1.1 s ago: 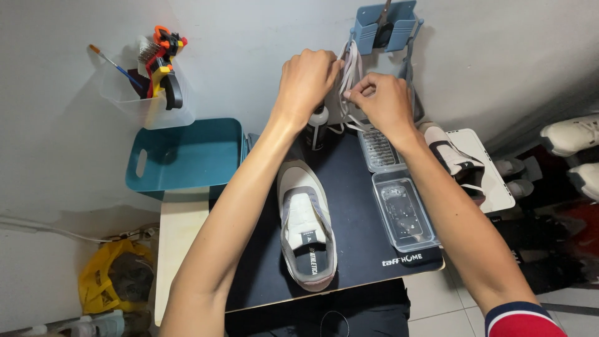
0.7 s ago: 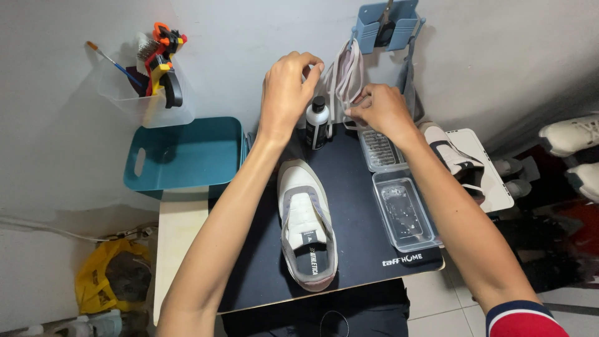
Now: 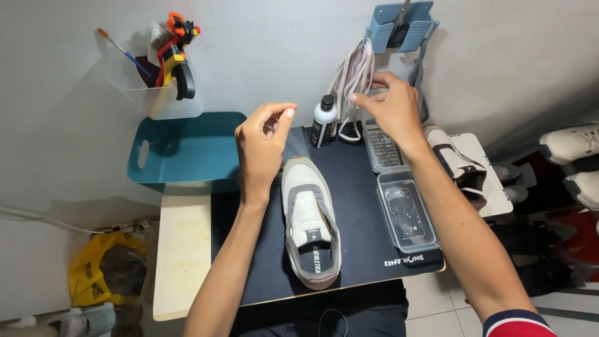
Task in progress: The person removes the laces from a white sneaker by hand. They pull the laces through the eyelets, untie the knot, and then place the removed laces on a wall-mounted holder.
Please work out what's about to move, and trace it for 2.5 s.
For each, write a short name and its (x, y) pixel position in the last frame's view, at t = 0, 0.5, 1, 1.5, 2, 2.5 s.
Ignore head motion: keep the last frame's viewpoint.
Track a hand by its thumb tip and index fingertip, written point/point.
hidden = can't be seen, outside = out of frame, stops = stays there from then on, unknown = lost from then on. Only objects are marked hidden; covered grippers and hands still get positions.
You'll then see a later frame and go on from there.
white sneaker with grey trim: (310, 222) (310, 222) (306, 220) (292, 225) (289, 224) (280, 236)
left hand: (291, 112)/(296, 107) (257, 178)/(263, 174) (293, 247)/(280, 213) (260, 227)/(266, 202) (260, 253)/(255, 240) (248, 284)/(225, 280)
right hand: (354, 99)/(370, 79) (365, 124)/(375, 100) (328, 224)/(322, 197) (324, 224)/(337, 197) (327, 220)/(343, 196) (340, 211)/(339, 194)

